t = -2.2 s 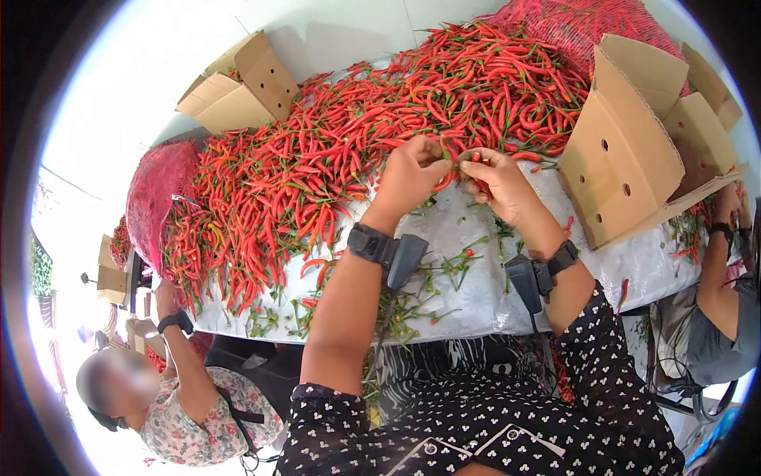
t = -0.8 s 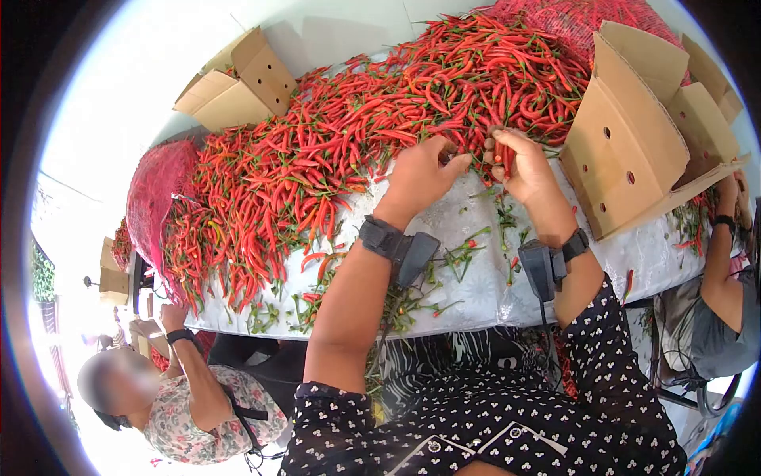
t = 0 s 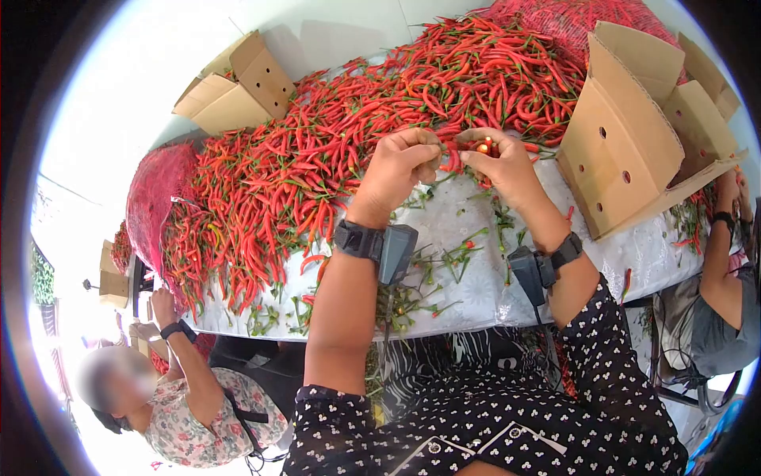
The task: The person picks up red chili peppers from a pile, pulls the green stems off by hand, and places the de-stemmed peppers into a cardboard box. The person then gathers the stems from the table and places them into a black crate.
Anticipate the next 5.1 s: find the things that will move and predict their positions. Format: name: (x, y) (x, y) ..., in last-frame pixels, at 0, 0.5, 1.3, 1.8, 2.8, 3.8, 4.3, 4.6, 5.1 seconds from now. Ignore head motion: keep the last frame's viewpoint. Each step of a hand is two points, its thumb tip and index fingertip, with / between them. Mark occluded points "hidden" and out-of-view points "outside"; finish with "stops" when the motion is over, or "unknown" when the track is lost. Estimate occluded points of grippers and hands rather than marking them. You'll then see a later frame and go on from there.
bunch of red chili peppers: (485, 155) (482, 162) (508, 169) (495, 164) (494, 148) (515, 150) (502, 161) (501, 144) (513, 143)
long dark red chili pepper: hidden hidden (518, 197) (516, 215) stops
left hand: (435, 146)/(437, 149) (441, 143)/(446, 141) (438, 143)/(437, 154) (447, 178)/(440, 170) (450, 162)/(443, 160) (451, 166)/(447, 162) (459, 156)/(457, 160) (460, 158)/(450, 161) (481, 197)/(492, 182)
right hand: (463, 157)/(461, 142) (457, 163)/(456, 160) (497, 187)/(498, 176) (482, 177)/(483, 167) (470, 152)/(472, 152) (510, 123)/(505, 126) (484, 140)/(484, 143) (472, 146)/(480, 147) (508, 117)/(506, 128)

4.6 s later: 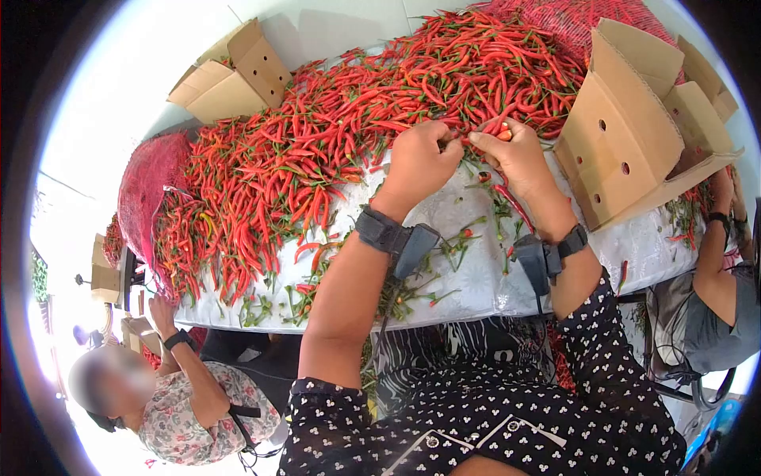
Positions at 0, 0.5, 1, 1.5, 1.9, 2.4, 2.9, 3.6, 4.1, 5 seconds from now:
bunch of red chili peppers: (502, 133) (514, 133) (517, 133) (521, 132) (534, 127) (506, 136) (494, 139) (499, 137) (511, 140) (503, 146)
left hand: (460, 146)/(449, 149) (480, 186)/(492, 171) (481, 189)/(494, 174) (484, 186)/(488, 171) (502, 178)/(516, 169) (442, 158)/(446, 154) (453, 150)/(464, 142) (449, 150)/(449, 151) (467, 170)/(459, 156) (451, 158)/(453, 133)
right hand: (473, 134)/(480, 136) (509, 107)/(506, 118) (512, 107)/(516, 118) (518, 103)/(520, 115) (536, 98)/(530, 107) (502, 114)/(499, 121) (470, 141)/(473, 141) (481, 132)/(481, 128) (512, 111)/(509, 120) (498, 121)/(496, 125)

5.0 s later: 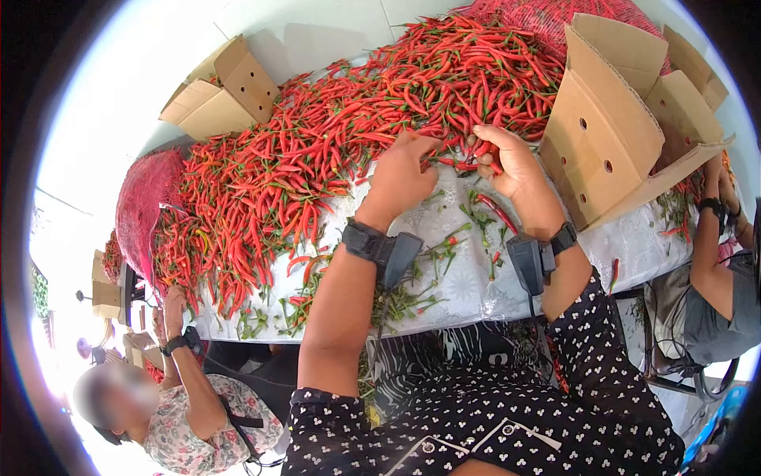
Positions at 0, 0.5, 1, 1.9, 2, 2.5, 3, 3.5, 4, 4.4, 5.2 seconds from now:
bunch of red chili peppers: (484, 151) (481, 155) (481, 140) (486, 156) (483, 157) (496, 134) (507, 131) (500, 123) (643, 50) hidden hidden
small orange-red chili pepper: hidden hidden hidden hidden hidden hidden hidden (465, 147) (463, 142) (453, 133) (441, 128)
left hand: (433, 167)/(434, 141) (430, 152)/(427, 150) (446, 157)/(438, 157) (443, 152)/(442, 141) (448, 152)/(448, 141) (431, 151)/(425, 144) (489, 171)/(484, 158) (455, 162)/(451, 157) (457, 154)/(457, 153) (450, 151)/(452, 153) (436, 144)/(437, 144)
right hand: (477, 126)/(476, 131) (470, 132)/(471, 135) (459, 136)/(465, 131) (476, 128)/(477, 137) (467, 131)/(471, 143) (490, 112)/(492, 117) (503, 108)/(507, 110) (477, 119)/(480, 116) (634, 52)/(643, 30) (463, 134)/(468, 120) (461, 142)/(458, 149)

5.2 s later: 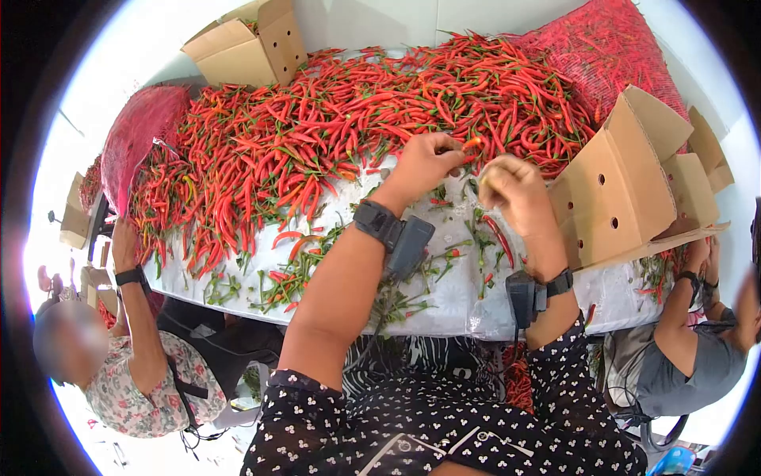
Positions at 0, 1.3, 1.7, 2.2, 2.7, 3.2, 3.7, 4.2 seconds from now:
small orange-red chili pepper: (471, 144) (484, 169) (486, 168) hidden hidden hidden hidden hidden
bunch of red chili peppers: hidden hidden hidden hidden hidden (489, 162) (508, 156) (513, 180)
left hand: (463, 158)/(462, 157) (474, 174)/(483, 161) (472, 171)/(468, 171) (435, 141)/(432, 131) (450, 164)/(450, 156) (476, 169)/(476, 168) (452, 157)/(450, 150) (465, 174)/(466, 167)
right hand: (493, 163)/(487, 169) (488, 168)/(483, 167) (490, 162)/(488, 167) (497, 206)/(507, 203) (490, 202)/(500, 200) (497, 159)/(494, 156) (515, 147)/(510, 151) (516, 152)/(505, 162)

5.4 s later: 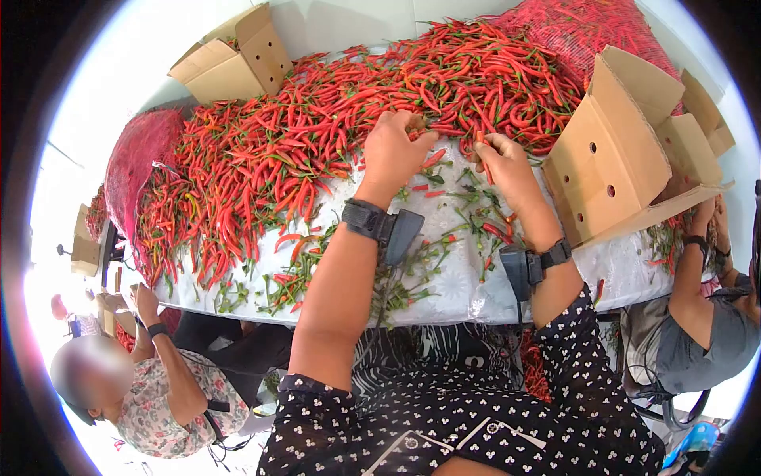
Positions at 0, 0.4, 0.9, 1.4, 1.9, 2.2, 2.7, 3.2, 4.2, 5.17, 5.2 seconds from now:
bunch of red chili peppers: (484, 161) (475, 167) (493, 141) (504, 141) (492, 154) (495, 155) (516, 139) (505, 152) (510, 138) (488, 149) (488, 149)
slender red chili pepper: hidden (442, 150) (468, 146) (470, 143) (459, 172) (466, 177) (493, 196) (493, 196) (493, 196) hidden hidden
curved orange-red chili pepper: hidden hidden hidden hidden hidden (450, 118) (480, 133) (511, 165) (464, 212) stops
left hand: (429, 131)/(414, 137) (435, 155)/(425, 152) (455, 157)/(458, 158) (436, 135)/(434, 143) (425, 151)/(422, 140) (433, 136)/(430, 135) (451, 147)/(457, 149) (432, 128)/(423, 138) (418, 133)/(422, 106) (386, 166)/(399, 150) (385, 168)/(399, 153)
right hand: (474, 146)/(471, 152) (461, 153)/(454, 159) (477, 140)/(473, 143) (497, 129)/(498, 135) (477, 146)/(480, 151) (480, 150)/(483, 157) (485, 140)/(481, 144) (501, 131)/(497, 145) (488, 138)/(483, 141) (466, 153)/(466, 157) (465, 153)/(466, 157)

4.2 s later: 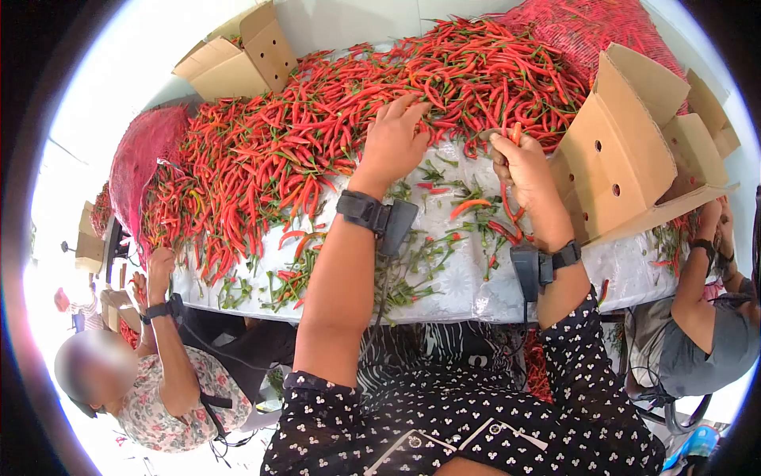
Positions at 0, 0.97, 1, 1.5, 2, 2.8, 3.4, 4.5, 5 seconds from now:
bunch of red chili peppers: (515, 136) (493, 147) (492, 147) (489, 146) (504, 143) (498, 162) (498, 145) (516, 137) (491, 166)
left hand: (423, 131)/(426, 103) (391, 163)/(404, 147) (390, 166)/(404, 150) (451, 159)/(459, 146) (450, 160)/(450, 159) (421, 148)/(432, 133) (459, 161)/(452, 154) (410, 134)/(404, 139) (426, 149)/(424, 142)
right hand: (493, 135)/(488, 138) (471, 150)/(471, 154) (470, 150)/(471, 155) (466, 144)/(470, 148) (478, 137)/(484, 143) (497, 129)/(495, 146) (468, 145)/(473, 147) (484, 135)/(485, 139) (484, 137)/(481, 142)

